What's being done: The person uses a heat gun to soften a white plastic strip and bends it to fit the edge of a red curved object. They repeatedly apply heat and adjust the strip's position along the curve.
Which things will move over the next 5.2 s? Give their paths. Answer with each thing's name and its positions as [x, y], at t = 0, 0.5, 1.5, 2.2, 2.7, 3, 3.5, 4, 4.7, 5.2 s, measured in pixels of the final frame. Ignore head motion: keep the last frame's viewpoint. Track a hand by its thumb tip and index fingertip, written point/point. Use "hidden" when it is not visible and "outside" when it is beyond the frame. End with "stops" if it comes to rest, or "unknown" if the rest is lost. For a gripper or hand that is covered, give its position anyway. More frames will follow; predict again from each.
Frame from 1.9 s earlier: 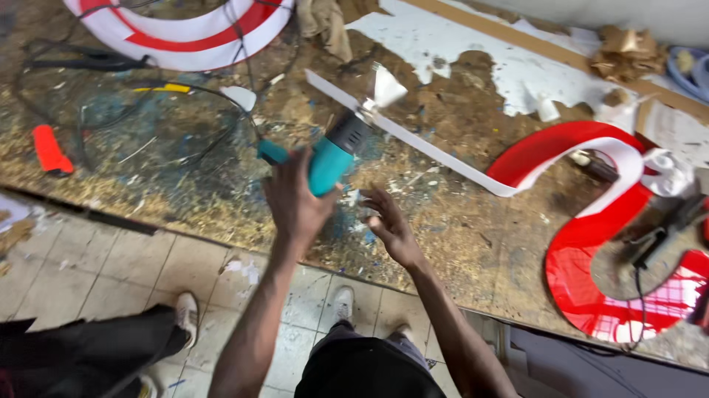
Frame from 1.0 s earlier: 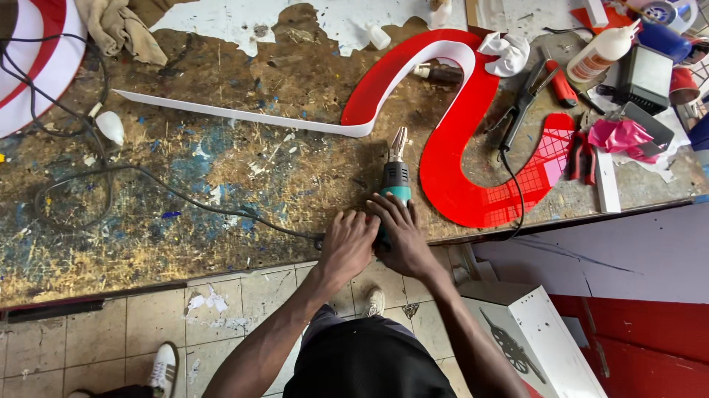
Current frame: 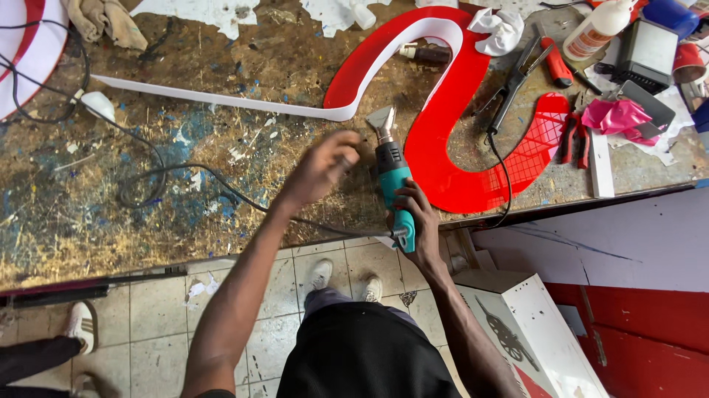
teal heat gun: [394, 184] [355, 198] [351, 195] [342, 196] stops
long white plastic strip: [279, 108] [296, 109] [296, 101] [294, 101] [296, 102] stops
left hand: [356, 158]/[360, 138] [291, 112]/[300, 109] [295, 108]/[307, 99] [294, 102]/[306, 99] [296, 105]/[307, 101] [294, 102]/[306, 101] [295, 102]/[307, 100] [294, 100]/[306, 99] [294, 99]/[306, 97] [295, 106]/[308, 96]
right hand: [386, 212]/[390, 206] [349, 226]/[351, 218] [342, 223]/[347, 214] [335, 222]/[341, 213] stops

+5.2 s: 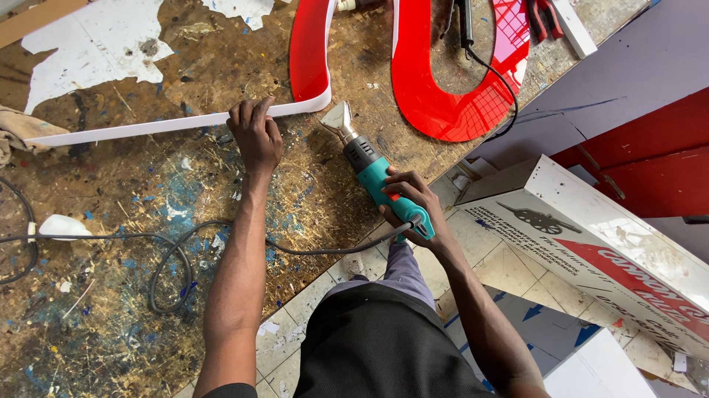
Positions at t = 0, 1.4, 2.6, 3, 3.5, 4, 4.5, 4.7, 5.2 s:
long white plastic strip: [271, 111] [270, 111] [266, 111] [264, 111] [261, 110] [265, 105] [265, 99] [265, 95] [266, 91]
left hand: [265, 117]/[275, 100] [269, 109]/[272, 97] [256, 117]/[265, 101] [258, 110]/[265, 100] [252, 115]/[262, 100] [255, 107]/[265, 102] [253, 93]/[263, 87] [251, 91]/[263, 85] [252, 86]/[263, 79]

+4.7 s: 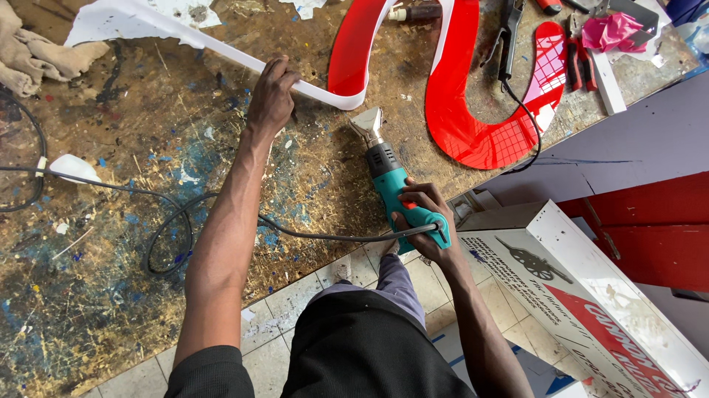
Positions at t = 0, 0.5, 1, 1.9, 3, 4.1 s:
teal heat gun: [390, 186] [390, 185] [389, 187] [385, 184] [378, 198] [391, 208]
left hand: [287, 80]/[300, 76] [289, 75]/[301, 71] [291, 81]/[301, 82] [288, 78]/[301, 77] [281, 125]/[290, 115] [299, 154]/[301, 148]
right hand: [393, 215]/[398, 203] [393, 216]/[398, 204] [393, 216]/[398, 205] [391, 215]/[396, 204] [377, 227]/[379, 214] [385, 232]/[387, 225]

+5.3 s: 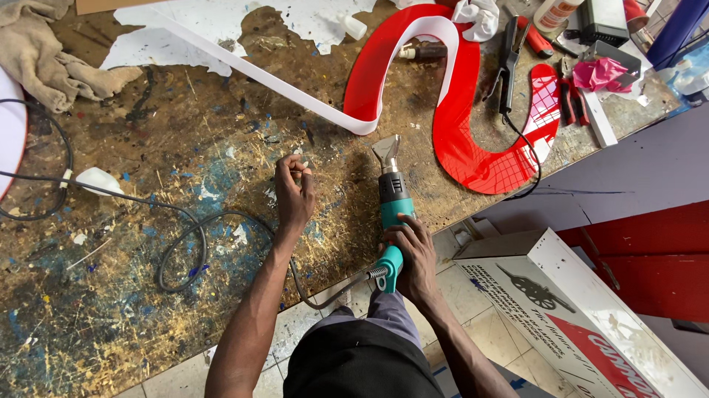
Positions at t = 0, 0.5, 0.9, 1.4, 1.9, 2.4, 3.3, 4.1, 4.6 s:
teal heat gun: [397, 213] [366, 204] [329, 179] [297, 156] [291, 134] [251, 136] stops
small white glue bottle: [353, 27] [353, 27] [353, 27] [353, 27] [353, 27] [353, 27] [360, 10] [364, 67] [362, 72]
left hand: [306, 174]/[301, 161] [293, 171]/[289, 161] [270, 179]/[262, 171] [243, 171]/[232, 165] [261, 140]/[259, 134] [328, 138]/[315, 125] [324, 158]/[313, 135] [326, 133]/[339, 123] [329, 126]/[340, 123]
right hand: [380, 243]/[383, 242] [354, 242]/[361, 241] [327, 221]/[325, 215] [306, 195]/[304, 180] [314, 171]/[297, 163] [367, 118]/[356, 96] [355, 21]/[357, 11] [361, 81]/[357, 76] [359, 89]/[355, 84]

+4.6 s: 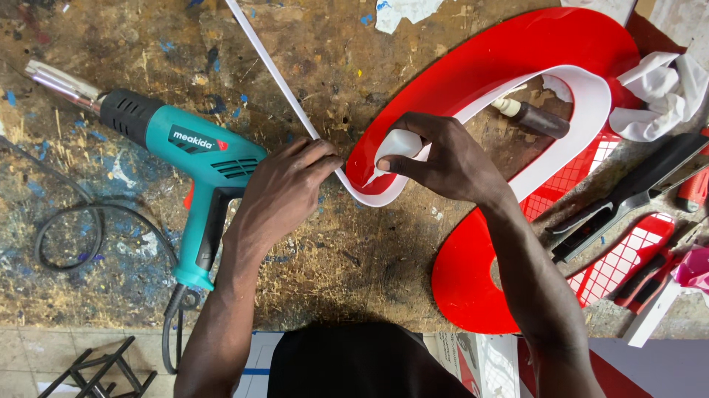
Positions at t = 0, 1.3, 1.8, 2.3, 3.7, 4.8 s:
small white glue bottle: [397, 149] [379, 151] [384, 155] [372, 147] [337, 75] [337, 75]
small dark brown spray bottle: [535, 118] [535, 118] [535, 118] [535, 118] [535, 118] [457, 163]
left hand: [318, 172]/[339, 170] [331, 178]/[341, 174] [329, 177]/[339, 173] [326, 174]/[342, 171] [328, 167]/[335, 165] [341, 165]/[336, 167]
right hand: [379, 166]/[383, 144] [359, 160]/[367, 145] [372, 161]/[374, 142] [356, 153]/[361, 137] [408, 83]/[419, 42] [449, 187]/[434, 163]

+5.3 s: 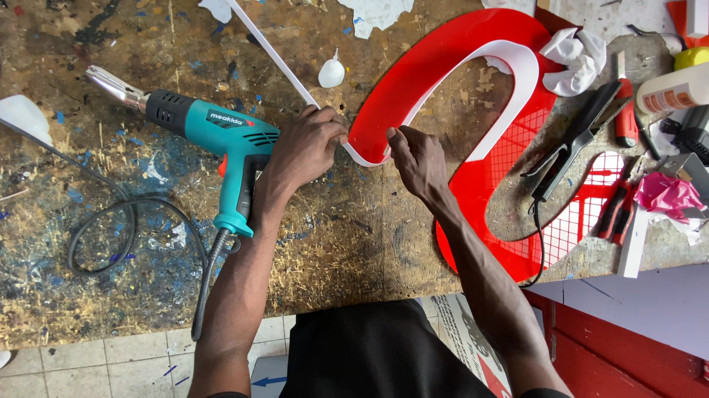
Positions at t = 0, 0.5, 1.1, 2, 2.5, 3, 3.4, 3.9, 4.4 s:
small dark brown spray bottle: [397, 142] [408, 128] [481, 70] [477, 101] stops
right hand: [388, 131]/[392, 157] [403, 117]/[404, 146] [479, 71]/[485, 94] [372, 162]/[377, 161] [402, 146]/[409, 122] [388, 151]/[402, 127] [404, 157]/[402, 136] [400, 168]/[397, 140] [404, 170]/[396, 143]

